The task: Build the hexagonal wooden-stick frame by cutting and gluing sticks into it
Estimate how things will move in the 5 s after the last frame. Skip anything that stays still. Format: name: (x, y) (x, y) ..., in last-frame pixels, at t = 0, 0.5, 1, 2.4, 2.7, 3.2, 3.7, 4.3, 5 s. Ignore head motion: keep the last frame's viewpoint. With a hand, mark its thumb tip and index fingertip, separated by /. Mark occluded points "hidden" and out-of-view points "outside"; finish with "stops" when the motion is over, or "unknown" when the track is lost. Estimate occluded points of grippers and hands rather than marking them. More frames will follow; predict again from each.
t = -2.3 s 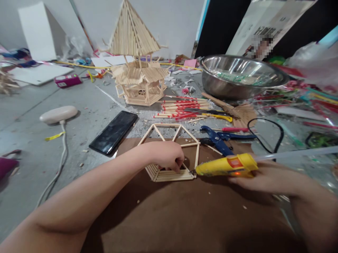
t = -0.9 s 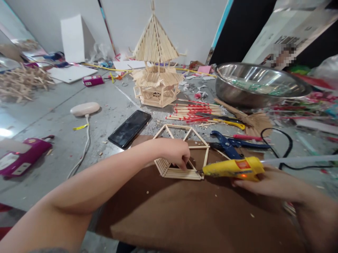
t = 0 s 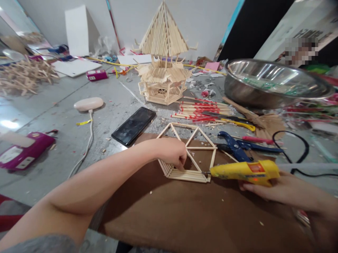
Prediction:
left hand: (183, 170)/(180, 168) (196, 171)/(183, 167) (200, 172)/(187, 167) (199, 173)/(185, 168) (199, 174)/(185, 168) (196, 172)/(182, 168) (199, 172)/(186, 168) (195, 169)/(181, 166) (185, 171)/(181, 170)

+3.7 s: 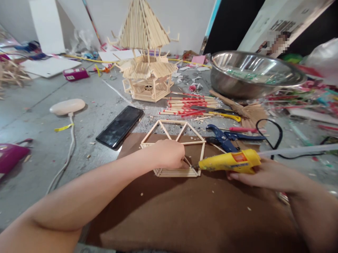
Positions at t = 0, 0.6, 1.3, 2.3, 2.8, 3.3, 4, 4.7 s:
left hand: (189, 167)/(177, 164) (184, 165)/(172, 163) (175, 168)/(171, 167) (178, 168)/(173, 166) (190, 168)/(179, 165) stops

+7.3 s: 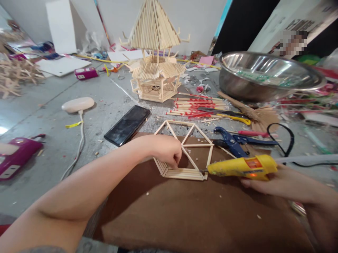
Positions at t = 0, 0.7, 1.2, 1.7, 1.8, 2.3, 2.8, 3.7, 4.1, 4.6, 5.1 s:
yellow hot glue gun: (249, 167) (249, 167) (248, 167) (248, 167) (249, 169) (232, 174) (213, 179) (213, 180) (213, 180) (221, 180) (238, 173)
left hand: (176, 168)/(175, 168) (176, 169)/(175, 168) (176, 168)/(175, 168) (176, 168)/(175, 167) (176, 168)/(174, 168) (176, 161)/(176, 163) (180, 160)/(177, 160) (180, 161)/(177, 161) (180, 160)/(176, 161) (179, 164)/(178, 165) (178, 169)/(178, 168)

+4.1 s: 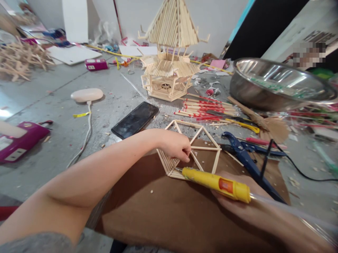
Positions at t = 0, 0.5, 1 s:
yellow hot glue gun: (221, 185) (230, 185) (247, 180)
left hand: (188, 162)/(183, 162) (186, 165)/(184, 165) (185, 170)/(184, 169)
right hand: (217, 191)/(218, 196) (220, 188)/(222, 196) (229, 190)/(224, 183)

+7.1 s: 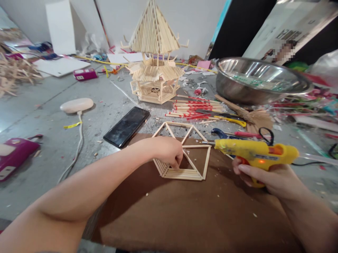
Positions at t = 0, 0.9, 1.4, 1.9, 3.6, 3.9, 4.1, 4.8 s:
yellow hot glue gun: (261, 154) (261, 153) (261, 153) (262, 152) (292, 126) (280, 119) (271, 124) (286, 122)
left hand: (177, 168)/(177, 168) (177, 168)/(177, 168) (177, 168)/(177, 168) (176, 166)/(176, 165) (178, 133)/(175, 131) (174, 129)/(173, 120) (173, 127)/(170, 122) (172, 115)/(168, 119)
right hand: (239, 166)/(237, 164) (239, 166)/(237, 164) (238, 166)/(237, 164) (240, 164)/(238, 162) (277, 125)/(278, 128) (270, 118)/(287, 127) (272, 120)/(298, 128) (231, 132)/(226, 134)

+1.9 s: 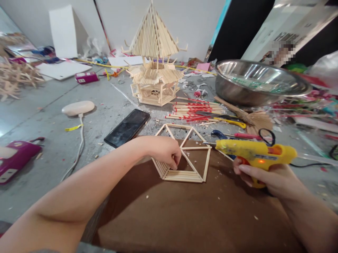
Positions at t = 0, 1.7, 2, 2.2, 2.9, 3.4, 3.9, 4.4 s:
yellow hot glue gun: (261, 154) (291, 128) (279, 121) (271, 126) (285, 125) stops
hexagonal wooden-stick frame: (181, 152) (181, 152) (181, 152) (180, 151) (181, 147) (195, 118) (200, 123) (199, 124)
left hand: (176, 168)/(176, 167) (178, 135)/(175, 133) (174, 131)/(173, 122) (173, 129)/(170, 124) (172, 117)/(168, 122) (162, 103)/(162, 107) (166, 106)/(165, 111) (167, 107)/(166, 112)
right hand: (240, 166)/(238, 164) (276, 127)/(277, 130) (269, 120)/(286, 128) (271, 122)/(297, 129) (231, 134)/(226, 136) (237, 131)/(232, 126) (211, 145)/(207, 144) (208, 145)/(201, 141)

